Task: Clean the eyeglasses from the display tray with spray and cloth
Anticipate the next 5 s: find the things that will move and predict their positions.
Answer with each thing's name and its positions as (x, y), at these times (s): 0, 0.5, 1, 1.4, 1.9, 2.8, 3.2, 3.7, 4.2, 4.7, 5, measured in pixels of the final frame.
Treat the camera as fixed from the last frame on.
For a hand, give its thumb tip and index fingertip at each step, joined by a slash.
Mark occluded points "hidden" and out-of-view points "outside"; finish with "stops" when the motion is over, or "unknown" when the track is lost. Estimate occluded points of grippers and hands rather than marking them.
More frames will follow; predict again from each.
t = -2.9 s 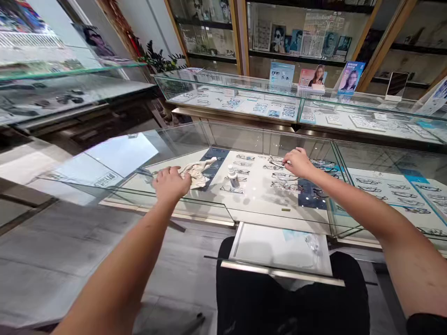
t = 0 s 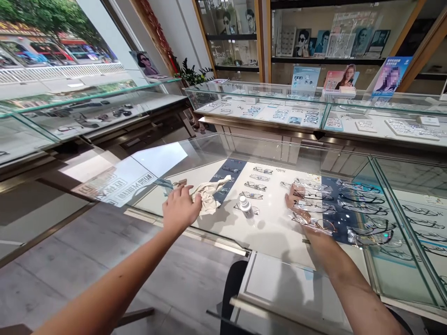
small white spray bottle: (244, 204) (244, 204) (244, 204) (244, 204) (244, 204) (208, 222) (260, 164) (351, 161) (340, 163) (350, 168) (350, 168)
cream cleaning cloth: (208, 196) (208, 196) (208, 196) (208, 196) (208, 196) (208, 196) (200, 195) (190, 196) (193, 190) stops
light thin-rimmed eyeglasses: (291, 210) (287, 239) (317, 248) (311, 176) stops

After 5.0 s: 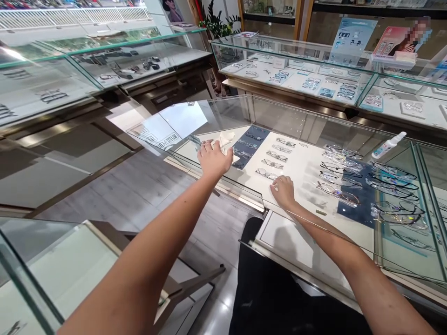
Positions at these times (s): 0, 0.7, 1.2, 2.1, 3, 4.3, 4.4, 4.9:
dark-rimmed eyeglasses: (266, 174) (266, 169) (268, 184) (274, 185) (279, 165) stops
thin dark-rimmed eyeglasses: (272, 164) (271, 165) (271, 181) (279, 184) (282, 160) stops
right hand: (272, 185)/(272, 184) (270, 174)/(267, 174) (273, 187)/(271, 191) (284, 189)/(286, 195) (287, 167)/(286, 172) stops

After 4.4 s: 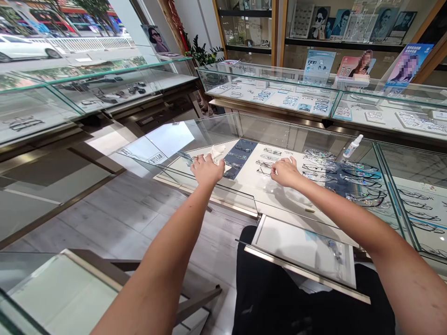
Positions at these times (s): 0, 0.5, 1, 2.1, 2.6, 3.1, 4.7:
dark wire-frame eyeglasses: hidden hidden hidden hidden hidden (266, 166) (272, 188)
right hand: (274, 173)/(273, 179) (274, 173)/(272, 178) (273, 172)/(272, 175) (275, 230)/(277, 229) unknown

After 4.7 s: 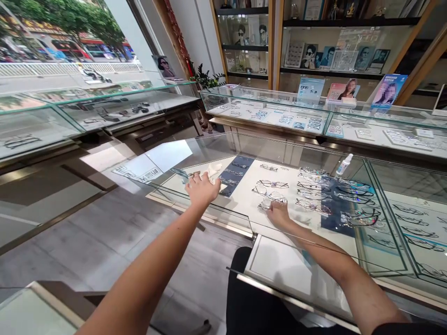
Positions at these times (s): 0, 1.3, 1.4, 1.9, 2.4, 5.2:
dark wire-frame eyeglasses: (268, 205) (271, 169) (270, 170) (270, 174) (274, 176) (274, 176)
thin eyeglasses with tag: (269, 167) hidden hidden hidden hidden (272, 204)
right hand: (263, 206)/(266, 201) (273, 173)/(278, 174) (270, 174)/(276, 173) (276, 177)/(277, 180) (274, 233)/(276, 237) (267, 211)/(265, 205)

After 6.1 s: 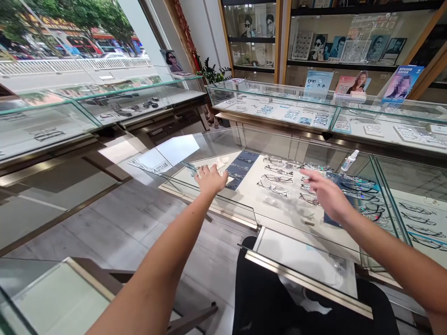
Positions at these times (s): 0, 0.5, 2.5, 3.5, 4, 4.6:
thin eyeglasses with tag: (290, 168) (286, 158) stops
left hand: (225, 170)/(214, 165) (225, 171)/(215, 165) (223, 176)/(215, 173) (223, 169)/(217, 167) (224, 219)/(225, 218) (233, 235)/(236, 216)
right hand: (309, 182)/(299, 173) (292, 155)/(293, 157) unknown

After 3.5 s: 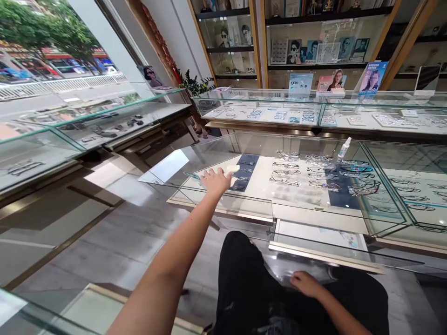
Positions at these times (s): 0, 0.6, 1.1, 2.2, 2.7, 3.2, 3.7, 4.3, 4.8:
white display drawer with gold edge: (223, 213) (223, 213) (221, 214) (226, 235) stops
black-framed eyeglasses: (241, 180) (241, 180) (241, 180) (241, 180) (241, 180) (238, 187) (241, 186) (242, 212) (243, 230)
left hand: (228, 173)/(221, 173) (239, 219)/(238, 219) (247, 236)/(246, 217) (234, 211)/(235, 211) (228, 192)/(232, 190) (234, 191)/(238, 188) (241, 193)/(240, 189) (233, 217)/(233, 215) (228, 230)/(231, 230)
right hand: (289, 279)/(291, 285) (353, 283)/(354, 278) (341, 253)/(351, 243) (306, 215)/(304, 207) (303, 206)/(300, 201) (305, 211)/(302, 206) (302, 212)/(300, 205) (301, 203)/(298, 200) (300, 205)/(297, 196)

